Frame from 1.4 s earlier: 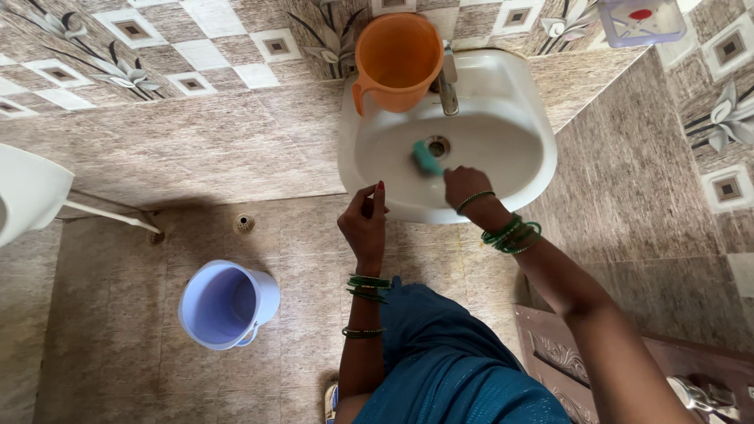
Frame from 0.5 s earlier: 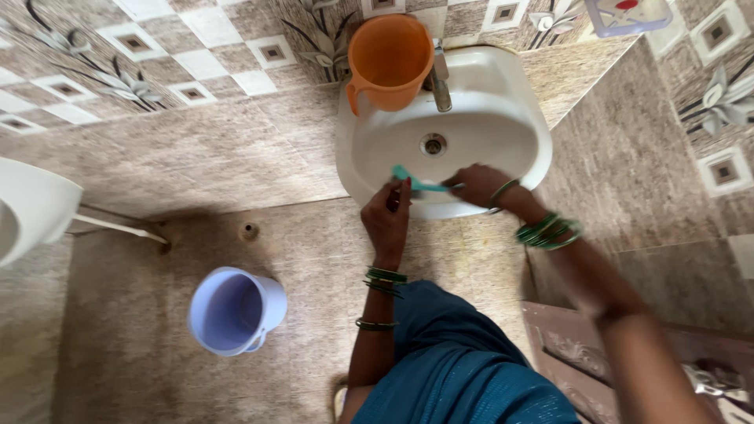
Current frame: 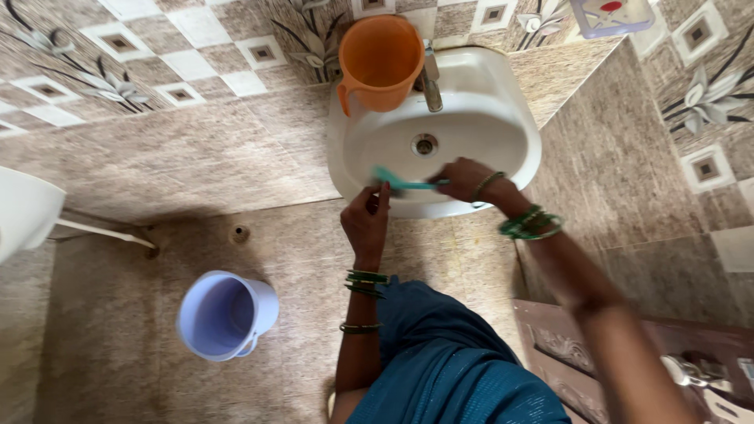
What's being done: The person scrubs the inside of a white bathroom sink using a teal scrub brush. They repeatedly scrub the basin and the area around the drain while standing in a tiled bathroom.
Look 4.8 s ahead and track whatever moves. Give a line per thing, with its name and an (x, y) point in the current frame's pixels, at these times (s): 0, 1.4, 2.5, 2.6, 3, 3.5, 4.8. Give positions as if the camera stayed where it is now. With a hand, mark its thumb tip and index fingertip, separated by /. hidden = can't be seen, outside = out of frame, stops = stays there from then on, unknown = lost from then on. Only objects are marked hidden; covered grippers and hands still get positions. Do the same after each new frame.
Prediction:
teal scrub brush: (408, 185) (486, 121) (463, 189) (455, 188) (513, 123) (449, 185) (428, 172)
left hand: (387, 186)/(383, 189) (397, 187)/(393, 189) (402, 183)/(399, 185) (404, 184)/(400, 185) (401, 186)/(398, 187) (397, 190)/(393, 192) (396, 192)/(392, 193)
right hand: (440, 189)/(433, 186) (515, 133)/(528, 135) (499, 187)/(504, 193) (486, 183)/(484, 184) (539, 146)/(543, 139) (476, 192)/(462, 183) (451, 185)/(445, 177)

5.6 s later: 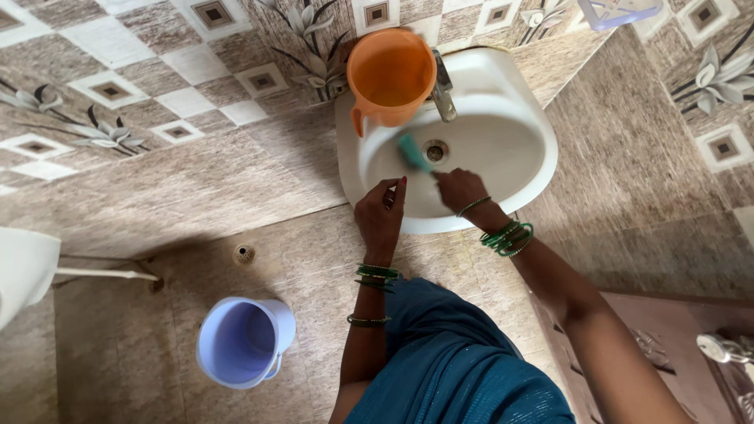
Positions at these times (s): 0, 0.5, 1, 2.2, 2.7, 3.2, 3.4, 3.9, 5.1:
teal scrub brush: (422, 164) (521, 140) (422, 183) (466, 188) (470, 134) (526, 122) (488, 122) (497, 118) (456, 124)
left hand: (403, 183)/(398, 183) (402, 168)/(399, 167) (408, 168)/(405, 168) (415, 163)/(411, 161) (413, 165)/(408, 164) (421, 164)/(417, 163) (423, 166)/(419, 165) (421, 166)/(418, 165) (408, 168)/(405, 164)
right hand: (439, 186)/(435, 176) (534, 167)/(532, 165) (437, 199)/(430, 190) (489, 197)/(480, 190) (482, 154)/(481, 150) (555, 143)/(554, 143) (516, 132)/(518, 131) (527, 137)/(527, 126) (482, 128)/(497, 125)

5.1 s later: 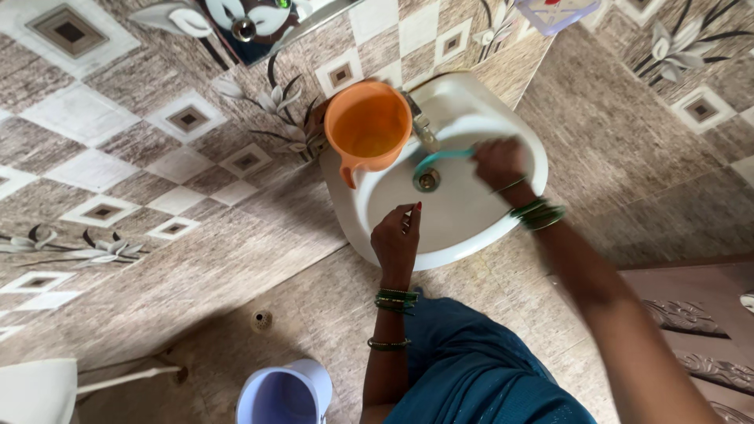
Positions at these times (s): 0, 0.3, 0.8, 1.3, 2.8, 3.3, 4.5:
teal scrub brush: (447, 154) (489, 147) (431, 219) (481, 162) (523, 154) (551, 193) (558, 129)
left hand: (418, 209)/(413, 206) (415, 209)/(410, 211) (419, 212)/(415, 209) (416, 213)/(411, 212) (410, 211)/(406, 210) (446, 201)/(441, 198) (515, 186)/(508, 186)
right hand: (473, 152)/(486, 146) (517, 159)/(529, 162) (454, 222)/(464, 225) (500, 175)/(488, 161) (551, 178)/(543, 162) (559, 227)/(565, 209) (582, 146)/(574, 133)

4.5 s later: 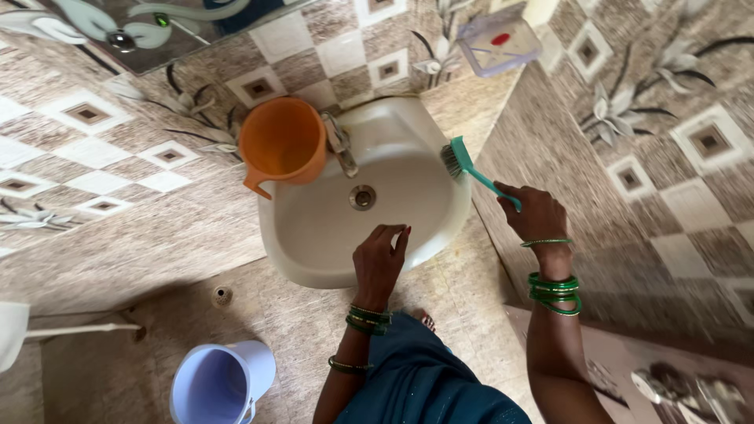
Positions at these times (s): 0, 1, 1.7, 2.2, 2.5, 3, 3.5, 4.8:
teal scrub brush: (479, 177) (410, 138) (415, 139) (427, 152) (397, 119) (442, 126) (457, 134) (412, 137)
left hand: (409, 232)/(404, 230) (379, 239)/(375, 239) (389, 237)/(385, 236) (389, 233)/(385, 233) (390, 234)/(386, 236) (399, 229)/(395, 230) (400, 230)/(397, 230) (387, 242)/(384, 244)
right hand: (499, 199)/(496, 183) (425, 158)/(427, 152) (436, 159)/(437, 150) (450, 177)/(451, 165) (425, 137)/(418, 121) (462, 141)/(457, 128) (477, 148)/(474, 138) (428, 157)/(434, 160)

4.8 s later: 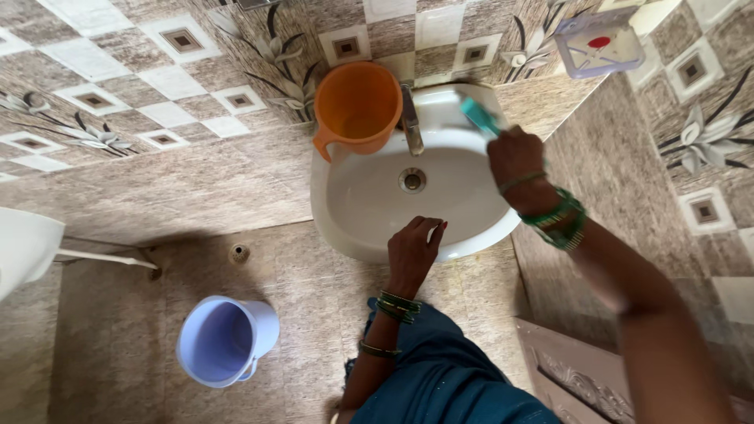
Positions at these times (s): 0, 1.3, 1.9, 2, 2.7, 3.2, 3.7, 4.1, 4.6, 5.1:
teal scrub brush: (487, 125) (470, 130) (474, 189) (476, 187) (473, 111) (450, 110) (449, 113) (454, 116) (495, 151) (517, 214)
left hand: (444, 225)/(439, 226) (426, 234)/(422, 233) (425, 235)/(420, 234) (417, 234)/(414, 233) (421, 227)/(416, 226) (422, 229)/(418, 228) (425, 228)/(420, 230) (424, 225)/(420, 226) (433, 228)/(428, 227) (427, 231)/(425, 227)
right hand: (499, 148)/(504, 153) (481, 157)/(486, 148) (489, 198)/(492, 201) (494, 200)/(497, 204) (497, 120)/(489, 117) (483, 115)/(473, 113) (471, 116)/(462, 113) (478, 122)/(467, 117) (523, 173)/(515, 160) (542, 240)/(537, 226)

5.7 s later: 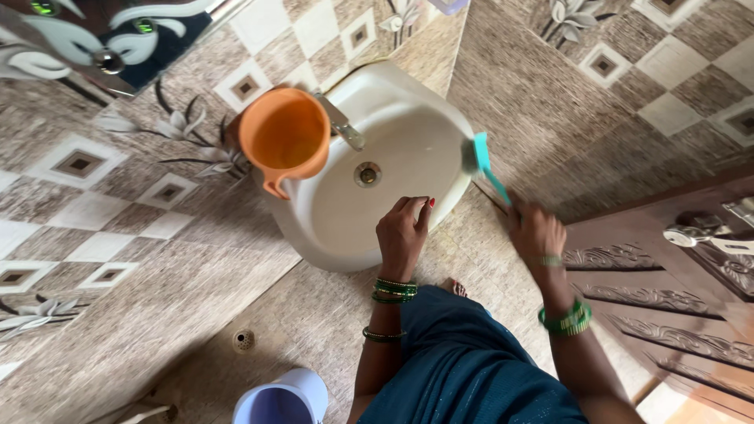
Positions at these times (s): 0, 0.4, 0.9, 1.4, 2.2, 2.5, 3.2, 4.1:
teal scrub brush: (491, 178) (453, 93) (478, 174) (464, 214) (465, 224) (419, 268) (381, 291) (365, 259)
left hand: (431, 204)/(426, 202) (453, 197)/(447, 197) (450, 203)/(445, 200) (395, 223)/(391, 217) (349, 251)/(345, 245) (350, 249)/(347, 244) (323, 260)/(316, 260) (309, 263)/(310, 266)
right hand: (510, 207)/(510, 189) (472, 108)/(467, 96) (506, 206)/(499, 186) (480, 242)/(482, 233) (471, 257)/(477, 244) (444, 298)/(443, 289) (420, 310)/(402, 298) (401, 275)/(392, 260)

